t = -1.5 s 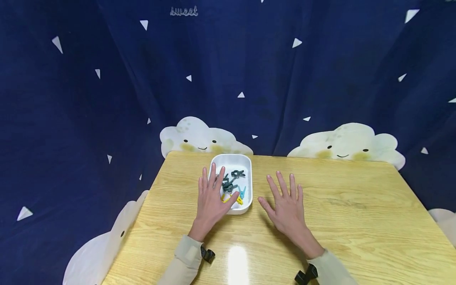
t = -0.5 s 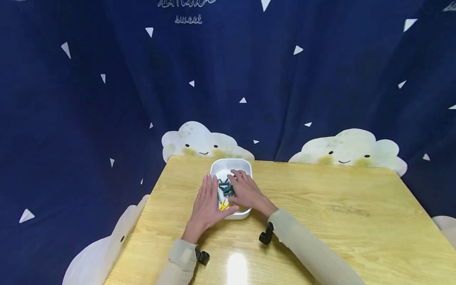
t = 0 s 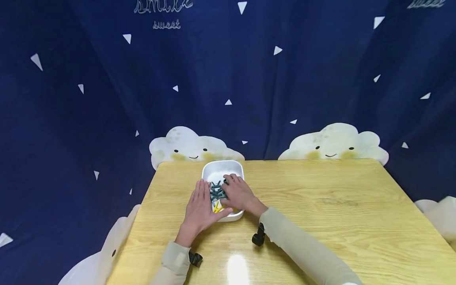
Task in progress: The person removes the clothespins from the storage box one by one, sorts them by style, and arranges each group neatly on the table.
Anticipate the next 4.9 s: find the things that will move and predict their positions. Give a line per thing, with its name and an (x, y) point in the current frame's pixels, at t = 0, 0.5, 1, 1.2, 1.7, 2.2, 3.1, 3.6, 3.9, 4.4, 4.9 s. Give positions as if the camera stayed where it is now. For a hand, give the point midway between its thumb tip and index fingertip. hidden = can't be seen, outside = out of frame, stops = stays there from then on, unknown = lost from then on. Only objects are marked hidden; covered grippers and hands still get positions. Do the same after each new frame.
dark green plant clip: (219, 195) (216, 196) (217, 197) (217, 198) (218, 198) (220, 197) (219, 196) (219, 196) (220, 195) (223, 187) (233, 178)
right hand: (224, 194) (223, 197) (218, 198) (220, 200) (219, 199) (221, 196) (221, 196) (220, 197) (221, 196) (224, 189) (234, 180)

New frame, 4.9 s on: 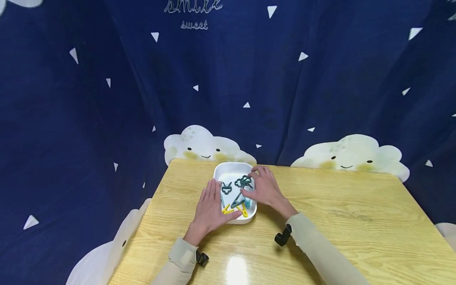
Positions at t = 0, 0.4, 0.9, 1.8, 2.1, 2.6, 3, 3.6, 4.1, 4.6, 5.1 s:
dark green plant clip: (247, 181) (254, 177) (264, 175) (270, 181) (270, 180) (270, 182) (271, 181) stops
right hand: (247, 183) (255, 180) (265, 177) (271, 182) (270, 182) (271, 184) (272, 183) (272, 181) (273, 180) (274, 182) (272, 179)

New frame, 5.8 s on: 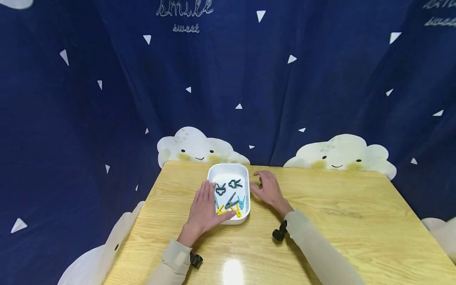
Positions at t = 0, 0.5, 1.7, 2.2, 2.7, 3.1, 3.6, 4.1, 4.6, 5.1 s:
dark green plant clip: (220, 189) (220, 189) (220, 189) (221, 186) (221, 187) (222, 187) (222, 186) (221, 184) (220, 180) (232, 177)
right hand: (254, 178) (237, 179) (226, 190) (227, 190) (227, 189) (227, 189) (227, 191) (225, 185) (225, 181) (235, 178)

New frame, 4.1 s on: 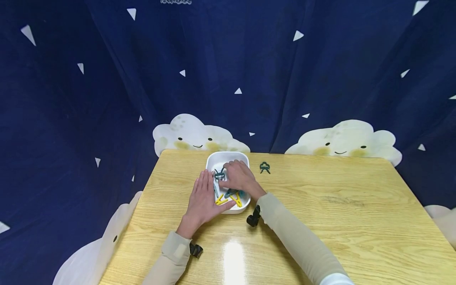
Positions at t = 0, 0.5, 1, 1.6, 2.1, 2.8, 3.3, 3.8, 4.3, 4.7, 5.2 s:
dark green plant clip: (219, 175) (219, 171) (231, 168) (242, 166) (251, 165) (264, 166) (275, 168) stops
right hand: (224, 176) (224, 171) (235, 168) (246, 165) (254, 164) (268, 165) (279, 168) stops

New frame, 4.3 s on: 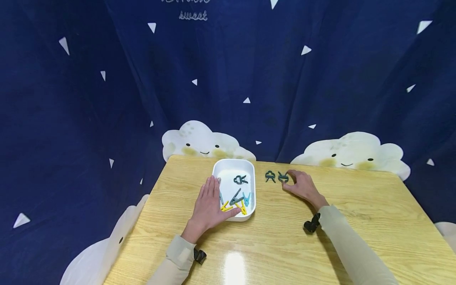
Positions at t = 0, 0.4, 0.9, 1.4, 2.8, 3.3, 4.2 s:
right hand: (287, 177) (287, 177) (287, 177) (288, 176) (252, 174) (242, 174) (235, 178)

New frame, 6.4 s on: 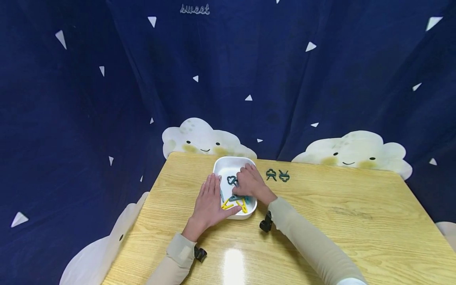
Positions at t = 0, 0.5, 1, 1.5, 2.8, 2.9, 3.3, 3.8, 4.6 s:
dark green plant clip: (233, 180) (233, 181) (233, 181) (233, 181) (239, 171) (241, 169) (248, 166) (258, 165) (274, 167)
right hand: (240, 187) (238, 188) (237, 184) (236, 185) (242, 174) (244, 173) (250, 169) (259, 167) (276, 170)

